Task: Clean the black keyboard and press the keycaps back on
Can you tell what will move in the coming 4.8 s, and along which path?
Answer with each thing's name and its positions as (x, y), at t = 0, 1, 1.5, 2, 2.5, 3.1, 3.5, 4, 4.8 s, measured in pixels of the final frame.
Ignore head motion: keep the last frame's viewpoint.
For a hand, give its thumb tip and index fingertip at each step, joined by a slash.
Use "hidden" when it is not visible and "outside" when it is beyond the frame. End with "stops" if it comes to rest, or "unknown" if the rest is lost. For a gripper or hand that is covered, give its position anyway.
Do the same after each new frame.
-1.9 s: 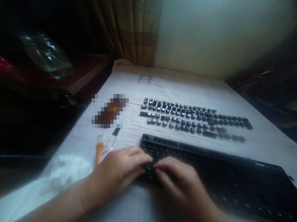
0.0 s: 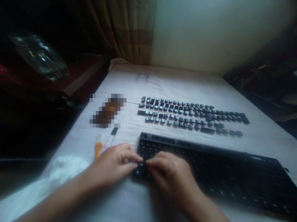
wide black keycap: (141, 165) (137, 171) stops
small black keycap: (147, 119) (147, 119) (147, 119) (147, 119) (147, 119) (154, 169) (151, 173) stops
left hand: (135, 164)/(143, 163) (130, 162)/(137, 164) (130, 153)/(135, 155) (132, 146)/(136, 147) (132, 145)/(137, 145) (140, 159)/(142, 158) (143, 175)/(149, 174) stops
right hand: (152, 164)/(145, 168) (168, 140)/(160, 139) (163, 139)/(157, 141) (153, 119)/(150, 118) (149, 120)/(147, 119) (158, 171)/(153, 168) (155, 173)/(151, 171) stops

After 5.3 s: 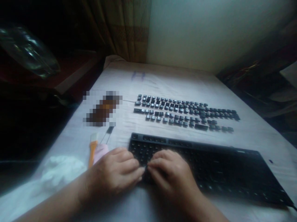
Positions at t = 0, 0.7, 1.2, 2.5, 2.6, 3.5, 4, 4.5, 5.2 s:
small black keycap: (148, 117) (148, 117) (148, 117) (148, 117) (148, 117) (153, 130) (159, 171) (155, 174) (153, 172)
left hand: (139, 173)/(146, 172) (141, 172)/(145, 173) (140, 171)/(145, 172) (133, 149)/(134, 133) (133, 149)/(135, 134) (132, 149)/(134, 135) (145, 179)/(149, 175) (150, 188)/(153, 177) (151, 185)/(153, 175)
right hand: (152, 164)/(149, 169) (153, 163)/(149, 169) (167, 152)/(165, 156) (157, 119)/(153, 118) (153, 118)/(150, 116) (156, 132)/(153, 129) (162, 172)/(157, 170) (158, 173)/(154, 169) (159, 170)/(153, 169)

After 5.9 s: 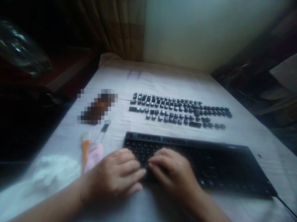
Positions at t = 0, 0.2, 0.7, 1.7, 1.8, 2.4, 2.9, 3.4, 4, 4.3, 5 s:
small black keycap: (148, 116) (148, 116) (148, 116) (148, 116) (148, 116) (148, 116) (148, 116) (148, 116) (148, 116) (148, 115) (160, 147)
left hand: (143, 182)/(146, 173) (143, 181)/(146, 173) (142, 180)/(147, 173) (143, 178)/(146, 173) (142, 177)/(146, 173) (142, 177)/(146, 171) (142, 177)/(146, 171) (135, 164)/(141, 162) (134, 161)/(142, 161) stops
right hand: (153, 161)/(149, 165) (152, 162)/(150, 167) (152, 163)/(149, 168) (151, 163)/(149, 168) (151, 163)/(149, 168) (155, 161)/(150, 163) (160, 159)/(150, 155) (172, 144)/(163, 143) (153, 118)/(150, 116) (148, 117)/(147, 117) (161, 148)/(158, 145)

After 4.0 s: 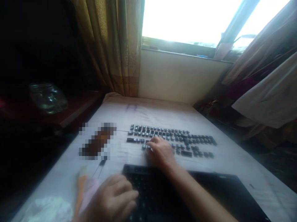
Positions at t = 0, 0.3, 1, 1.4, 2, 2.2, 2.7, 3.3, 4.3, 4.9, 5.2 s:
small black keycap: (144, 147) (145, 147) (156, 180) (156, 206) (153, 208) (153, 207) (153, 207) (153, 205) (153, 207) stops
left hand: (133, 198)/(140, 197) (133, 197)/(140, 196) (133, 198)/(140, 197) (143, 219)/(149, 212) outside/(154, 213) outside/(153, 213) outside/(153, 213) outside/(153, 215) (147, 221)/(152, 213) (145, 218)/(151, 214) (146, 219)/(152, 214)
right hand: (149, 149)/(146, 147) (145, 148)/(144, 148) (158, 181)/(154, 178) (160, 208)/(154, 206) (157, 208)/(152, 206) (157, 208)/(151, 206) (156, 206)/(151, 207) (157, 201)/(154, 209) stops

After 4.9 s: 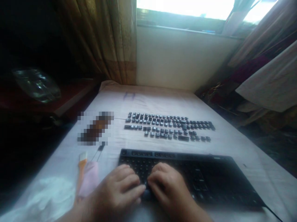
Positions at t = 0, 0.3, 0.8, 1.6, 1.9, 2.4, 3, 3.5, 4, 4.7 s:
small black keycap: (146, 134) (146, 134) (146, 134) (146, 133) (149, 138) (159, 182) (155, 184) stops
left hand: (140, 192)/(145, 189) (140, 193)/(146, 189) (134, 186)/(142, 182) (132, 182)/(141, 178) (133, 184)/(142, 179) (141, 191)/(146, 186) (150, 199)/(154, 189) stops
right hand: (151, 178)/(149, 187) (153, 178)/(149, 186) (160, 163)/(157, 168) (148, 134)/(147, 133) (151, 138)/(149, 137) (163, 184)/(158, 181) (160, 186)/(155, 182) (158, 186)/(154, 183) (159, 185)/(153, 182) (158, 179)/(155, 184)

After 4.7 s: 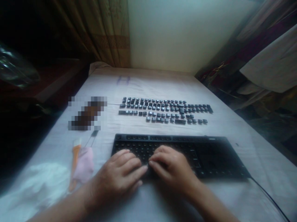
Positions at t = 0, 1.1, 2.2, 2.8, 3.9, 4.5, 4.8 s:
small black keycap: (148, 118) (148, 118) (148, 118) (148, 118) (150, 118) (159, 163) (158, 165)
left hand: (142, 177)/(148, 169) (142, 175)/(148, 169) (140, 175)/(147, 169) (139, 175)/(145, 169) (140, 175)/(147, 170) (148, 181)/(153, 172) (152, 182)/(156, 170)
right hand: (153, 160)/(150, 165) (152, 160)/(150, 166) (154, 158)/(152, 166) (158, 132)/(156, 135) (151, 120)/(150, 119) (162, 164)/(158, 162) (160, 165)/(155, 164)

